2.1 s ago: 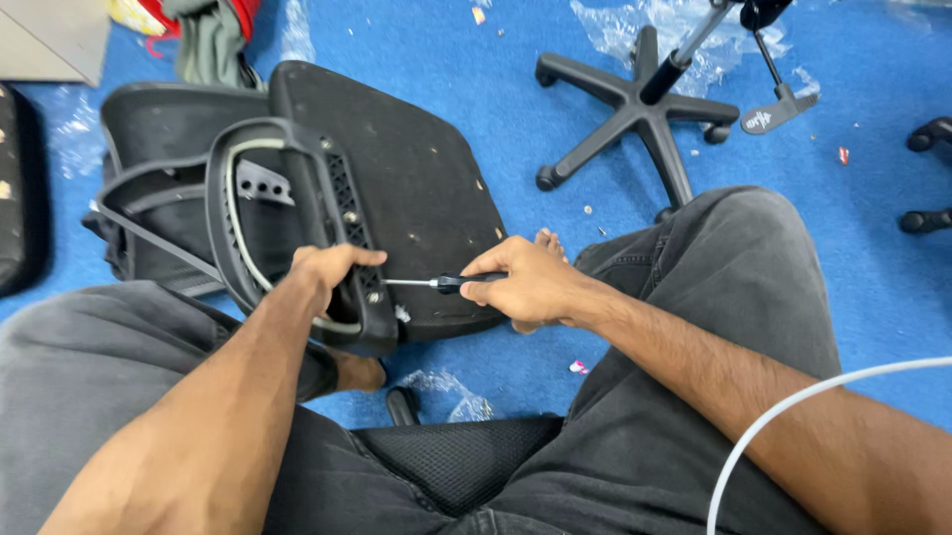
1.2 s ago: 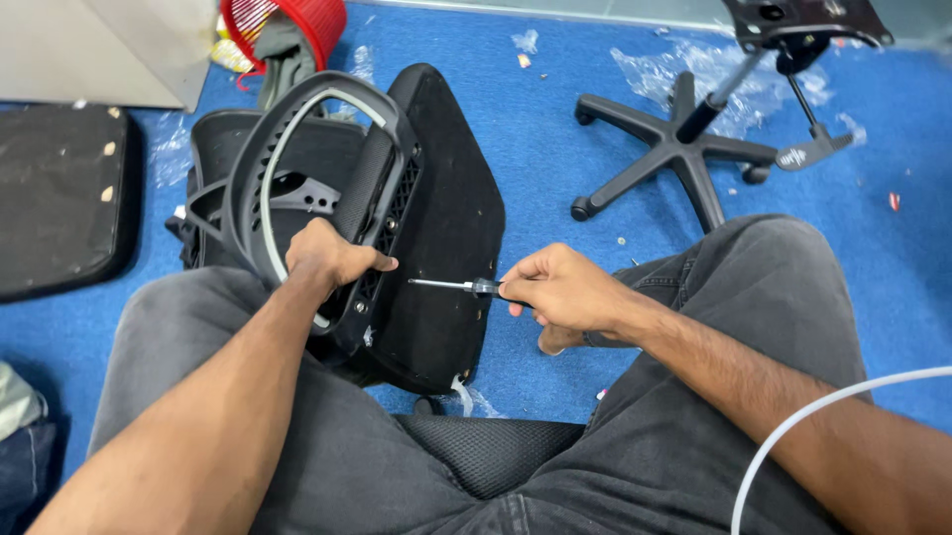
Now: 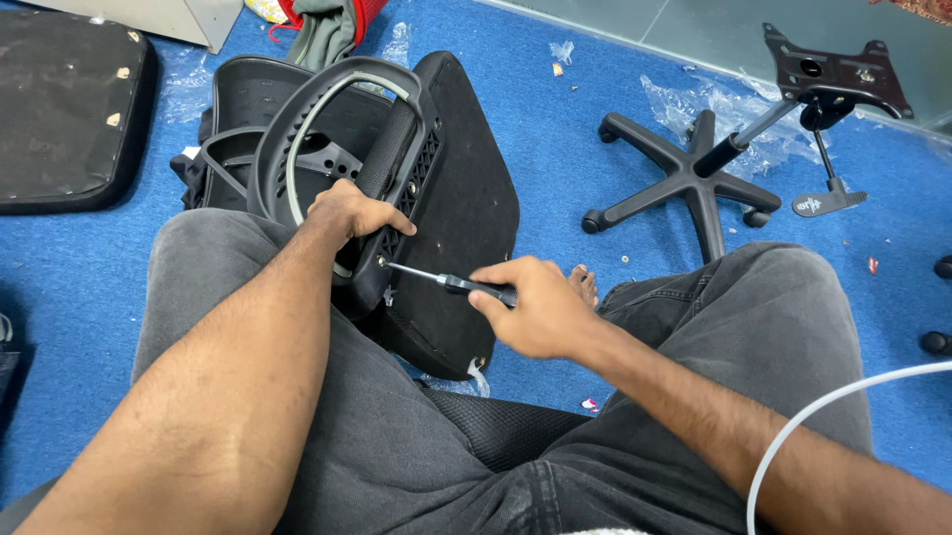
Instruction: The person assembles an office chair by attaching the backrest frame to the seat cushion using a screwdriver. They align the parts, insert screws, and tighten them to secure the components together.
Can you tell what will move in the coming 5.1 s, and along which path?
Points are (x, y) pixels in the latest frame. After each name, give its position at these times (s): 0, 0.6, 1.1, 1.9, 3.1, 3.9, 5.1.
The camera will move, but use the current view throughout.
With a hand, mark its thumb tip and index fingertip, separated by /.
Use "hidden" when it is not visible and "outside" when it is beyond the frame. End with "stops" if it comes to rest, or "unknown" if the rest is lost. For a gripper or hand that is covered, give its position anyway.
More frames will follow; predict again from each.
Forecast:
black seat cushion with attached armrest: (443, 215) (445, 213) (457, 211) stops
black-handled screwdriver: (452, 282) (457, 300) (474, 300) (450, 314) (448, 305) (449, 307) (453, 293)
left hand: (407, 232)/(355, 203) (412, 243)/(343, 203) (430, 240)/(361, 193) (422, 242)/(358, 207) stops
right hand: (474, 296)/(470, 285) (480, 301)/(491, 313) (485, 316)/(499, 325) (459, 321)/(475, 332) (456, 316)/(478, 324) (458, 322)/(475, 332) (463, 314)/(473, 316)

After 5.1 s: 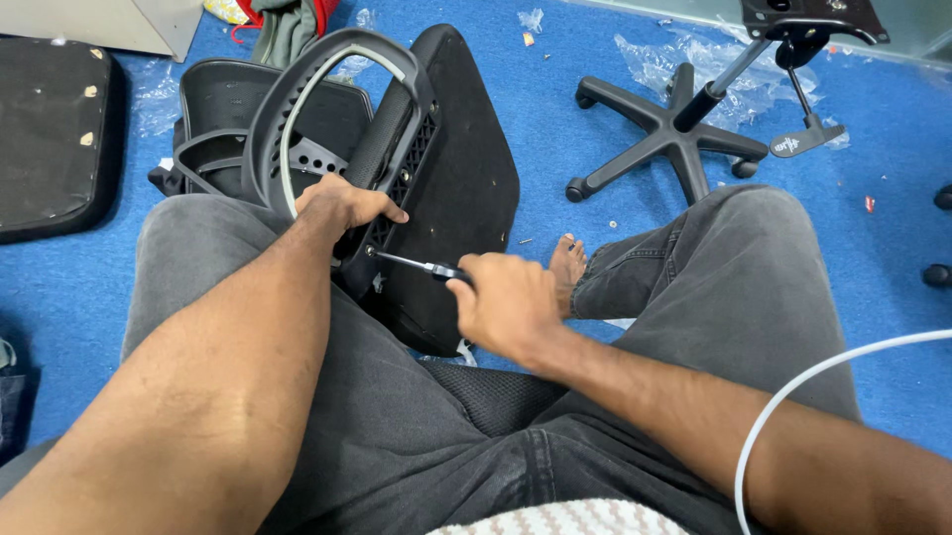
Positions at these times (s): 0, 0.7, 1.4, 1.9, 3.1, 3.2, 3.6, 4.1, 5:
black-handled screwdriver: (437, 270) (428, 280) (433, 284) (439, 274) (424, 294) (428, 293) (425, 292) (436, 274) (430, 284)
right hand: (448, 291)/(460, 292) (437, 296)/(456, 300) (447, 297)/(452, 306) (455, 290)/(465, 285) (441, 287)/(436, 313) (448, 290)/(443, 316) (446, 292)/(449, 317) (454, 280)/(467, 276) (444, 299)/(459, 302)

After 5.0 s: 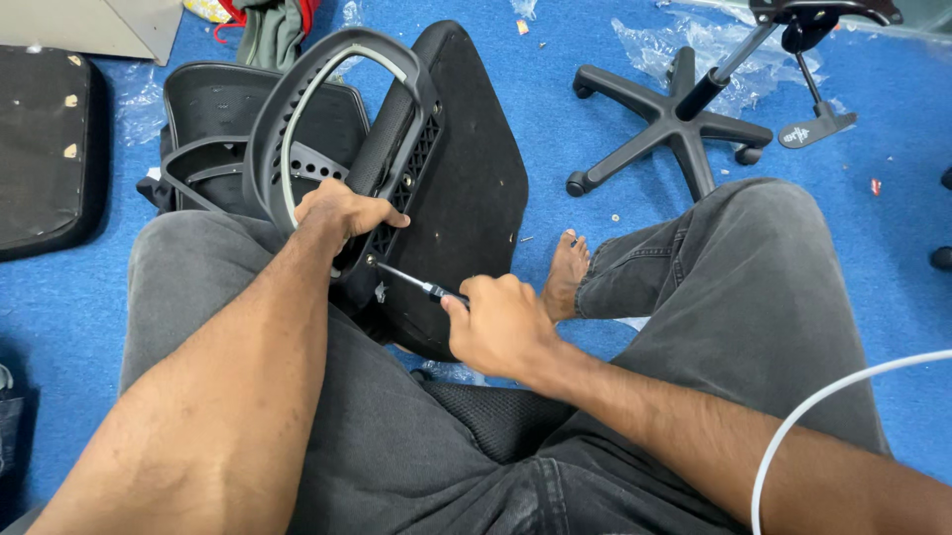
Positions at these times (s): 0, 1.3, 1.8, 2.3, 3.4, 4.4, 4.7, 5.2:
black seat cushion with attached armrest: (449, 186) (450, 193) (452, 188) (451, 185) (450, 193) (439, 207) stops
black-handled screwdriver: (436, 293) (443, 291) (433, 299) (435, 279) (465, 265) (529, 226) (546, 221) (548, 236)
left hand: (404, 226)/(346, 214) (403, 231)/(348, 219) (398, 235)/(345, 228) (404, 226)/(353, 215) (401, 221)/(341, 203) (392, 232)/(318, 235) (386, 243)/(316, 233) (381, 211)/(318, 219)
right hand: (451, 307)/(467, 309) (457, 307)/(463, 303) (434, 300)/(431, 320) (450, 305)/(460, 291) (466, 263)/(480, 287) (535, 260)/(582, 213) (550, 251)/(595, 225) (513, 318)/(542, 338)

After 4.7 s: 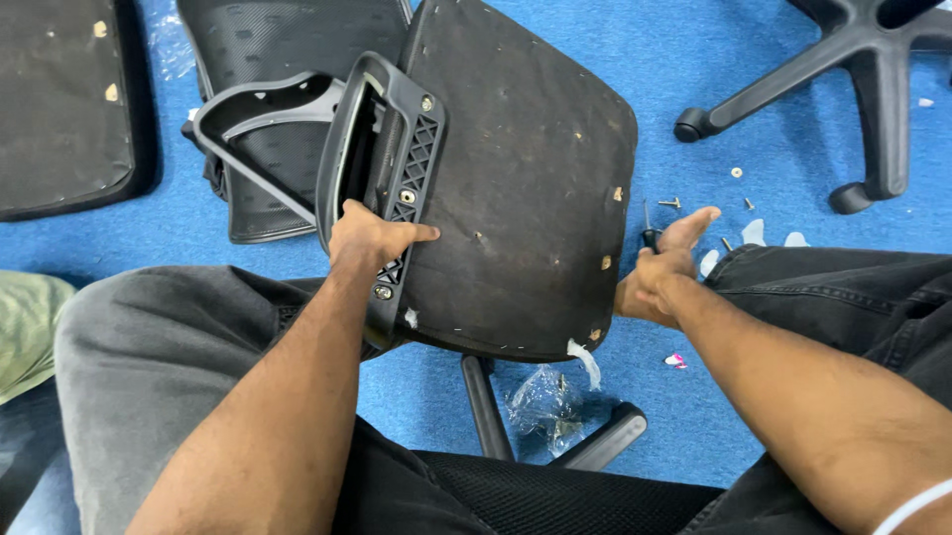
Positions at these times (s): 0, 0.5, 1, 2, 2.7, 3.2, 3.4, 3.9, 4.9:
black seat cushion with attached armrest: (503, 186) (510, 181) (518, 181) (475, 207) (488, 119) (528, 79) (521, 89) (531, 93) (510, 228)
black-handled screwdriver: (650, 235) (664, 388) stops
left hand: (435, 236)/(355, 216) (429, 194)/(358, 196) (426, 238)/(391, 234) (457, 21)/outside outside (600, 286)/(516, 195) (644, 266)/(527, 188) (624, 249)/(527, 215) (568, 205)/(441, 112)
right hand: (645, 244)/(716, 209) (586, 311)/(619, 331) (627, 275)/(607, 328) (521, 338)/(494, 372) (493, 312)/(573, 205) (511, 146)/(582, 85) (512, 176)/(611, 118) (517, 215)/(591, 191) outside

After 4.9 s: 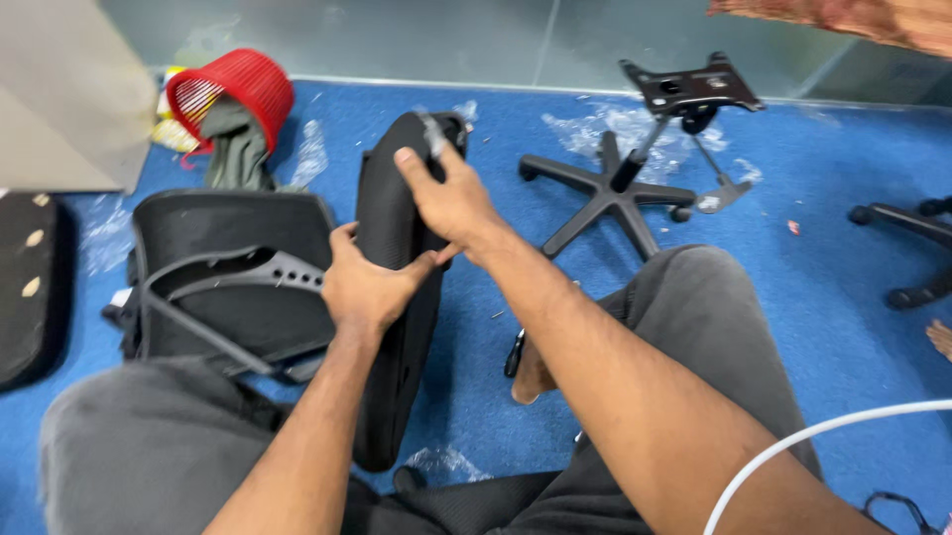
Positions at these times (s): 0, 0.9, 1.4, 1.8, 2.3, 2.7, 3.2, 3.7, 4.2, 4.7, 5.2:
black seat cushion with attached armrest: (402, 282) (410, 254) (440, 267) (488, 240) (493, 231) (490, 230) (470, 216) (470, 216) (489, 215) (524, 236) (543, 264)
black plastic loop armrest: (238, 309) (238, 309) (238, 309) (238, 309) (238, 309) (238, 309) (253, 286) (271, 291) (272, 266) (296, 200) (396, 191)
left hand: (433, 263)/(351, 224) (434, 268)/(389, 253) (475, 214)/(441, 220) (526, 211)/(467, 226) (534, 208)/(486, 216) (465, 244)/(451, 249) (290, 341)/(271, 370) (266, 315)/(243, 353) (275, 273)/(278, 276) (288, 237)/(272, 237) (329, 242)/(317, 246)
right hand: (403, 153)/(431, 136) (391, 361)/(421, 298) (418, 286)/(469, 244) (484, 267)/(492, 226) (482, 257)/(523, 246) (492, 279)/(534, 227) (504, 252)/(548, 221) (519, 243)/(565, 214) (525, 245)/(577, 215) (531, 239)/(582, 220) (560, 208)/(573, 221)

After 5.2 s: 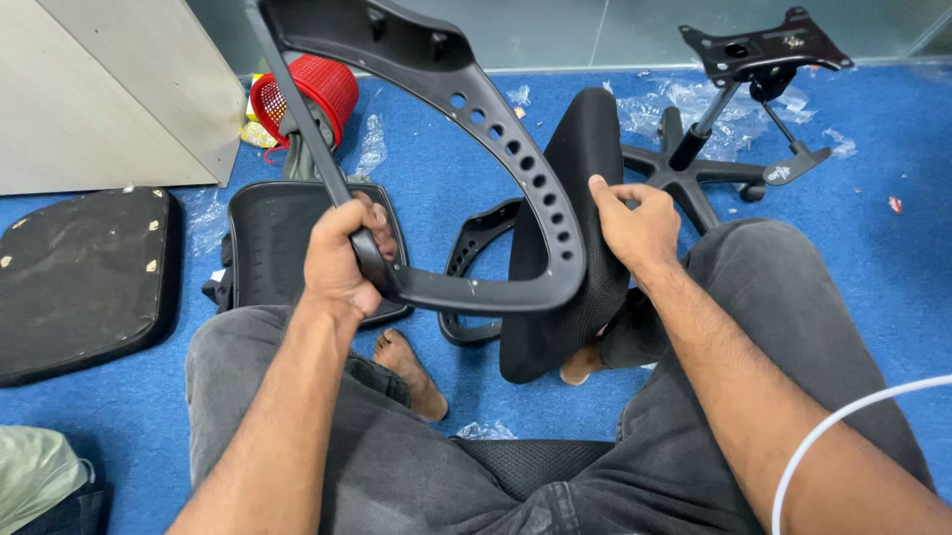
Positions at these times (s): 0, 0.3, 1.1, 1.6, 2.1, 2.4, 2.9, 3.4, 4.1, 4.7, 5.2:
black seat cushion with attached armrest: (570, 230) (593, 242) (593, 242) (593, 242) (593, 242) (593, 242) (593, 242) (593, 242) (593, 242) (574, 240) (551, 237)
black plastic loop armrest: (424, 156) (443, 173) (423, 165) (404, 163) (400, 162) (433, 154) (464, 169) (473, 177) (467, 181) (428, 186) (400, 177)
left hand: (372, 216)/(362, 220) (388, 233)/(372, 233) (387, 229)/(373, 228) (384, 219)/(374, 223) (389, 219)/(373, 218) (406, 224)/(386, 219) (426, 241)/(404, 231) (434, 247)/(411, 241) (434, 247)/(419, 242) (415, 242)/(405, 239) (424, 232)/(412, 213)
right hand: (595, 183)/(610, 198) (558, 216)/(559, 201) (550, 258)/(544, 229) (493, 274)/(563, 194) (481, 254)/(512, 177) (427, 276)/(423, 259) (443, 276)/(439, 271) (444, 288)/(437, 280) (451, 289)/(444, 284) (599, 225)/(616, 219) (569, 249)/(590, 200)

